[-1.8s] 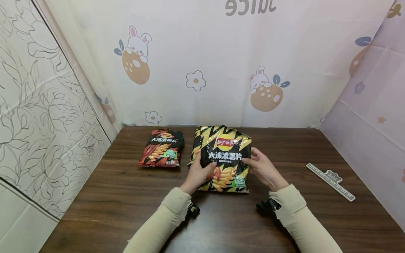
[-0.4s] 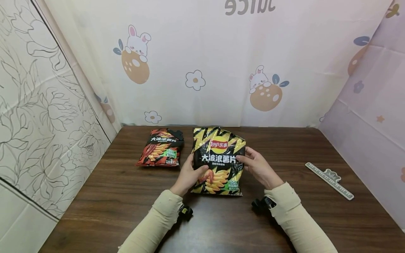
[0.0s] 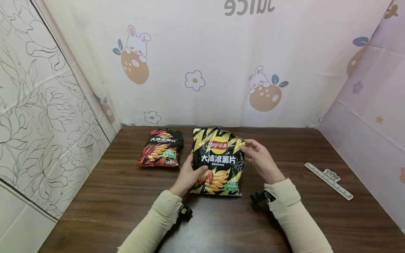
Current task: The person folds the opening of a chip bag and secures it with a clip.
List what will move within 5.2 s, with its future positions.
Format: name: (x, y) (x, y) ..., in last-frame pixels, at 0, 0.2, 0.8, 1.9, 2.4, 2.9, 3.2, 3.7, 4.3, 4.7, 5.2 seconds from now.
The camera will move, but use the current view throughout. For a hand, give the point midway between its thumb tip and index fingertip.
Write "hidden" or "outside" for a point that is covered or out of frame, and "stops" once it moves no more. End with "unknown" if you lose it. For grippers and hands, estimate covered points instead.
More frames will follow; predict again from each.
left hand: (211, 159) (211, 159) (209, 158) (201, 149) (204, 144) (219, 135) (224, 128) (232, 128) (233, 133) stops

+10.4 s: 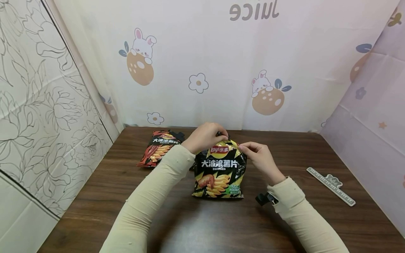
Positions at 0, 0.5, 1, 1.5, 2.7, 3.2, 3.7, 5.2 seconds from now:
right hand: (245, 147) (247, 149) (248, 149) (252, 149) (306, 151) (328, 162) (335, 171) (337, 183)

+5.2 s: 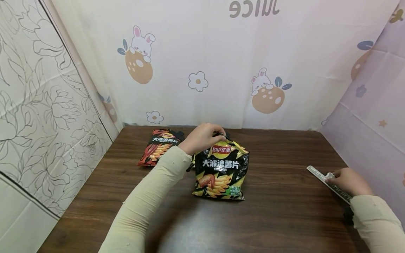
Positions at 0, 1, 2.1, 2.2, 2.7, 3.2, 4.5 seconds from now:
white piano-key clip: (330, 183) (327, 183) (311, 162) (308, 160) (288, 150) (266, 143) (247, 145)
right hand: (337, 181) (339, 180) (323, 159) (320, 156) (300, 146) (279, 138) (259, 141)

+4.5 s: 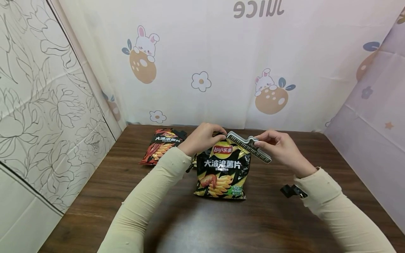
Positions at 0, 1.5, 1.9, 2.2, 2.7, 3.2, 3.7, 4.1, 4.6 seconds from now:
left hand: (233, 137) (233, 133) (233, 133) (233, 133) (232, 133) (221, 128) (211, 132) (207, 137) (213, 153)

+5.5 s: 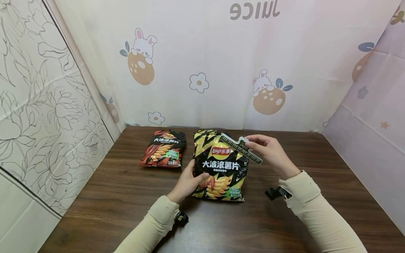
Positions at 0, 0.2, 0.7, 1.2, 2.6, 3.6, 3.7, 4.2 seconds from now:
black and yellow chip bag: (220, 169) (220, 169) (220, 169) (220, 169) (220, 169) (225, 167) (226, 166) (232, 165)
white piano-key clip: (241, 147) (240, 147) (241, 147) (242, 148) (241, 148) (246, 146) (247, 146) (254, 145)
left hand: (213, 165) (212, 166) (212, 166) (212, 167) (212, 167) (217, 164) (217, 163) (220, 161)
right hand: (252, 141) (251, 141) (253, 142) (259, 147) (244, 169) (245, 172) (246, 171) (252, 169)

